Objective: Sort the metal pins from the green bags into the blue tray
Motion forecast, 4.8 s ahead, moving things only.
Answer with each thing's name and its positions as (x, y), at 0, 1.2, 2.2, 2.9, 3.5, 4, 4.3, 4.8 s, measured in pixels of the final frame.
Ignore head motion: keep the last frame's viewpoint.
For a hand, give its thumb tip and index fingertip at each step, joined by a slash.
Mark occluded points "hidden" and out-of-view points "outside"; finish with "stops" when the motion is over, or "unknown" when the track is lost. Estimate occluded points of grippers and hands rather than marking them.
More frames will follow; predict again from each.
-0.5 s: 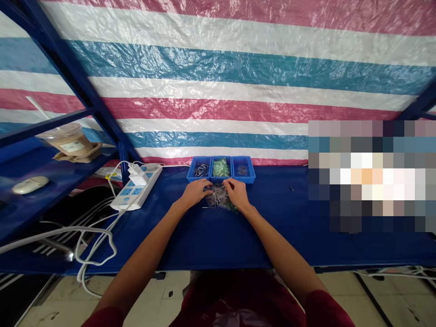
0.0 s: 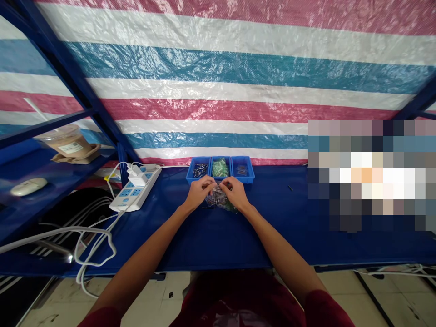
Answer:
left hand: (217, 184)/(215, 185) (218, 193)/(216, 190) (213, 182)/(211, 183) (215, 184)/(212, 187) (214, 182)/(211, 185) (213, 178)/(216, 175) (216, 183)/(214, 185) (211, 176)/(212, 176)
right hand: (221, 185)/(221, 187) (234, 175)/(233, 169) (220, 183)/(219, 179) (222, 184)/(216, 180) (222, 185)/(216, 181) (222, 182)/(220, 184) (224, 182)/(220, 179) (222, 182)/(223, 183)

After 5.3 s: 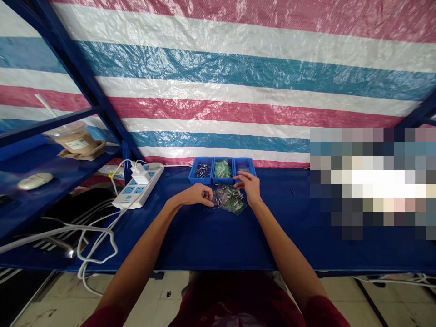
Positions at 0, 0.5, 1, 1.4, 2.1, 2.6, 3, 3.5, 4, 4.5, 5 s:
small clear plastic bag: hidden (231, 180) (222, 184) (222, 185) (224, 183) (224, 182) (226, 181) (219, 187) (223, 183) (222, 183) (226, 180)
thin metal pin: (207, 208) (211, 201) (218, 184) (219, 185) (220, 182) (218, 179) (219, 179) (216, 186) (219, 182) (219, 182) (220, 177)
left hand: (215, 206)/(210, 203) (212, 204)/(211, 204) (218, 185)/(218, 184) (219, 185)/(220, 183) (217, 182)/(217, 183) (215, 177)/(216, 176) (217, 180)/(219, 176) (219, 183)/(218, 175) (218, 181)/(220, 180) stops
right hand: (239, 175)/(238, 173) (232, 180)/(229, 181) (225, 184)/(223, 183) (225, 184)/(223, 186) (225, 182)/(225, 184) (226, 181)/(223, 182) (229, 180)/(226, 180) (219, 188)/(219, 189) (224, 181)/(225, 187) (223, 181)/(222, 187) (231, 177)/(227, 183)

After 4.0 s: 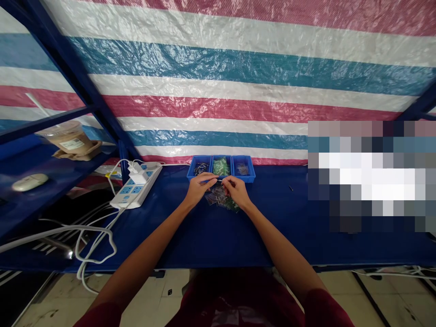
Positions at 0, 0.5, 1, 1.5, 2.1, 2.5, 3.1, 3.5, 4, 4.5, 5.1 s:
small clear plastic bag: (221, 181) (220, 181) (224, 178) (217, 185) (224, 180) (225, 180) (230, 178) (227, 179) (222, 181) stops
thin metal pin: (217, 180) (217, 180) (218, 176) (214, 185) (201, 170) (205, 170) hidden hidden hidden hidden hidden
left hand: (216, 180)/(218, 178) (215, 178)/(215, 179) (214, 178)/(217, 178) (216, 180)/(217, 174) (202, 169)/(202, 177) (207, 171)/(207, 171) (226, 196)/(224, 197) (218, 186)/(218, 189) (214, 180)/(213, 183) stops
right hand: (222, 179)/(223, 186) (221, 179)/(221, 186) (229, 175)/(225, 181) (218, 186)/(218, 189) (226, 178)/(222, 182) (227, 178)/(225, 183) (231, 176)/(228, 181) (228, 178)/(226, 181) (224, 180)/(222, 183) stops

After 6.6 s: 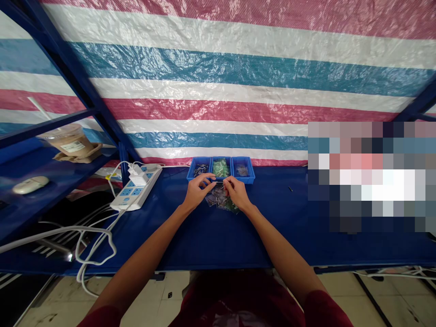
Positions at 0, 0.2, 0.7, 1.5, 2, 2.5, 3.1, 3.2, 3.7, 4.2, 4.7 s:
right hand: (223, 180)/(224, 187) (223, 180)/(223, 187) (222, 186)/(219, 181) (225, 184)/(221, 178) (225, 183)/(222, 177) (225, 182)/(222, 178) (225, 181)/(223, 176) (224, 181)/(223, 177) (222, 187)/(218, 182) stops

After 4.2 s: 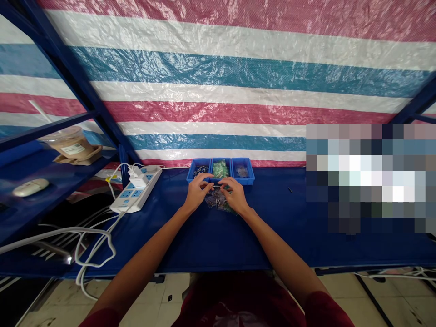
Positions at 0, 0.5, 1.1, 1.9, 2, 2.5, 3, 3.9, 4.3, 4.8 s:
left hand: (214, 183)/(214, 178) (215, 184)/(215, 178) (216, 183)/(214, 177) (219, 187)/(218, 182) (220, 189)/(219, 186) (214, 182)/(213, 181) (216, 185)/(218, 181) (212, 179)/(215, 179) stops
right hand: (222, 189)/(216, 185) (224, 188)/(217, 185) (224, 188)/(217, 186) (226, 184)/(221, 182) (227, 183)/(222, 181) (226, 180)/(222, 180) (224, 182)/(220, 182) (224, 182)/(219, 184) (222, 183)/(219, 182) (220, 184)/(217, 186)

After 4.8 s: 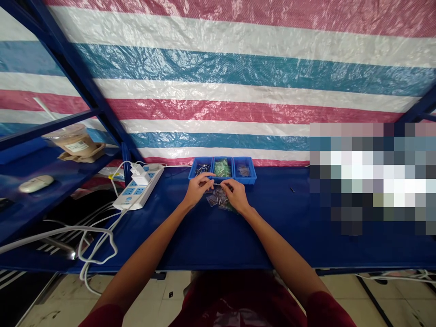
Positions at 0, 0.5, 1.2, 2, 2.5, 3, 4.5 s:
thin metal pin: (216, 184) (196, 170) hidden hidden hidden hidden hidden
left hand: (215, 180)/(216, 175) (195, 168)/(193, 168) (210, 192)/(212, 191) (219, 183)/(218, 181) (218, 180)/(216, 170) (216, 184)/(215, 186) (221, 201)/(217, 200)
right hand: (222, 182)/(219, 184) (227, 180)/(221, 180) (226, 180)/(221, 181) (222, 183)/(222, 186) (224, 183)/(219, 180) (241, 169)/(240, 167) (234, 176)/(228, 176)

